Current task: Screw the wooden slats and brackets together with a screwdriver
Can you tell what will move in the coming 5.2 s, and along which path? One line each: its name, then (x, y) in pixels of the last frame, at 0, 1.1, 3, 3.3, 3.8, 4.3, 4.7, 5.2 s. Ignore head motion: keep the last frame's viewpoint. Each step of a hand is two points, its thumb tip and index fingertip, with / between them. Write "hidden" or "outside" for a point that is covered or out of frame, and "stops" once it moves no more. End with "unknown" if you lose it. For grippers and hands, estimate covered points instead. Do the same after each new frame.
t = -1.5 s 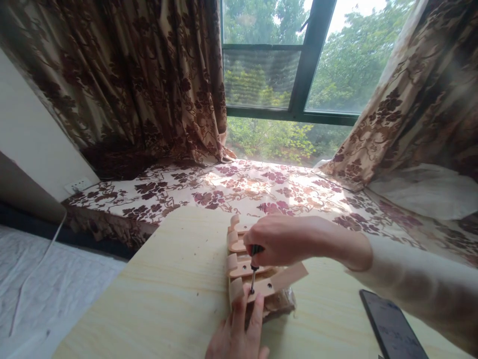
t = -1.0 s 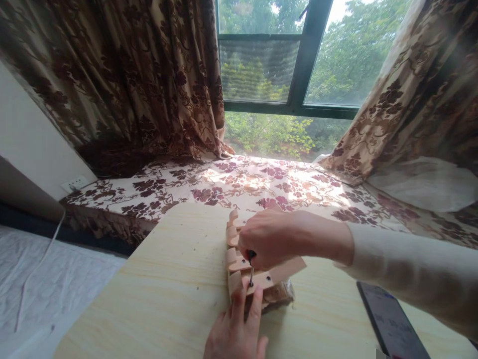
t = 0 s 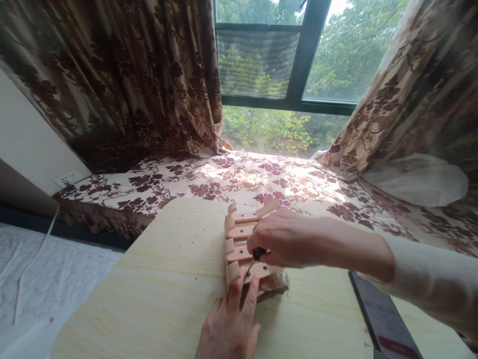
small black-handled screwdriver: (255, 257) (255, 248) hidden (266, 258) (269, 258) (268, 261) (269, 262) (244, 234)
wooden rack with four hooked slats: (254, 251) (270, 276) (272, 284) (274, 287) (276, 287) stops
left hand: (240, 321)/(255, 280) (238, 260)/(234, 249) (221, 275)/(228, 270) (228, 274)/(234, 266) (246, 257)/(239, 257) (244, 255)/(238, 262) (245, 254)/(239, 259) (260, 333)/(254, 305)

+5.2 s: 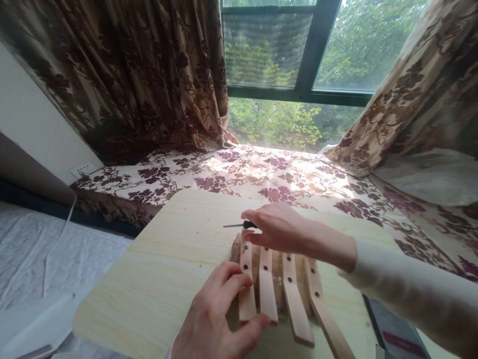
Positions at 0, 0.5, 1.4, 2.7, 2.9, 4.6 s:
small black-handled screwdriver: (246, 224) (260, 218) (257, 238) (253, 238) (254, 237) (259, 236)
left hand: (260, 317)/(254, 292) (247, 291)/(249, 275) (246, 245)/(252, 250) stops
right hand: (252, 232)/(254, 224) (265, 226)/(262, 219) (266, 235)/(265, 244) (261, 232)/(263, 237) (261, 231)/(260, 238) (265, 234)/(263, 236)

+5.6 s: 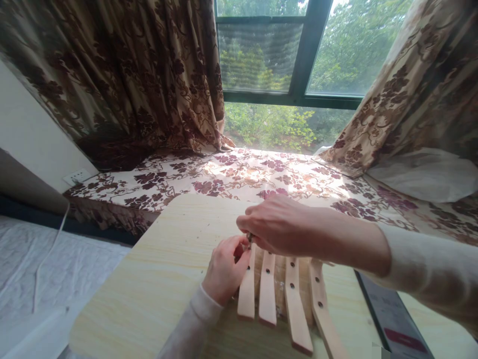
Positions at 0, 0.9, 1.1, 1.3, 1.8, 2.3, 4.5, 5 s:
right hand: (255, 234)/(258, 239) (258, 236)/(265, 240) (261, 237)/(261, 245) (265, 236)/(265, 237) (260, 238)/(261, 243) (254, 240)/(258, 243) unknown

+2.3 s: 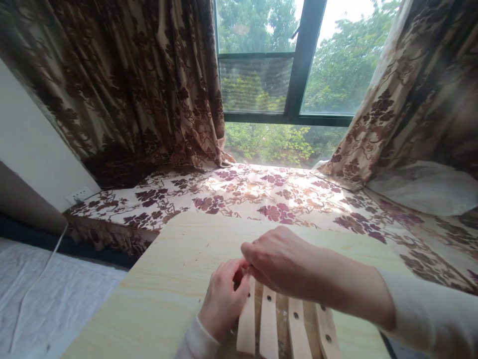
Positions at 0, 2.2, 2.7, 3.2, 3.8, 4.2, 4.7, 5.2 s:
wooden rack with four hooked slats: (282, 313) hidden hidden (265, 284) (275, 295) (282, 307) (282, 309) (282, 311)

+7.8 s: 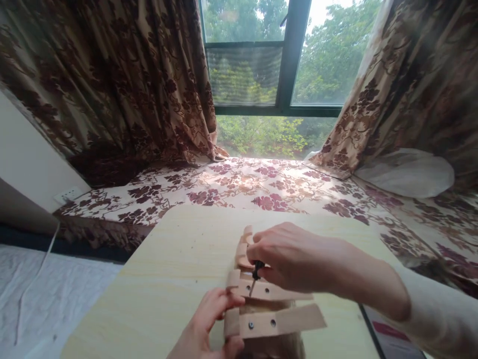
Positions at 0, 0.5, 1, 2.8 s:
small black-handled screwdriver: (256, 272) (281, 277) (279, 283) (279, 282)
wooden rack with four hooked slats: (265, 295) (272, 269) (271, 270) hidden
left hand: (240, 333)/(244, 304) (268, 312)/(271, 294) (267, 313)/(267, 307) unknown
right hand: (265, 266)/(268, 270) (290, 275)/(294, 284) (286, 282)/(289, 291) (289, 284)/(297, 291)

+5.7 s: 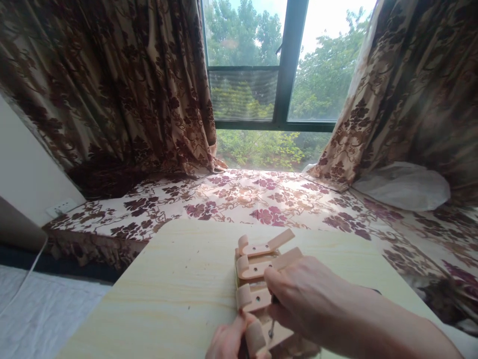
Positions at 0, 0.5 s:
right hand: (276, 307)/(281, 305) (281, 313)/(288, 318)

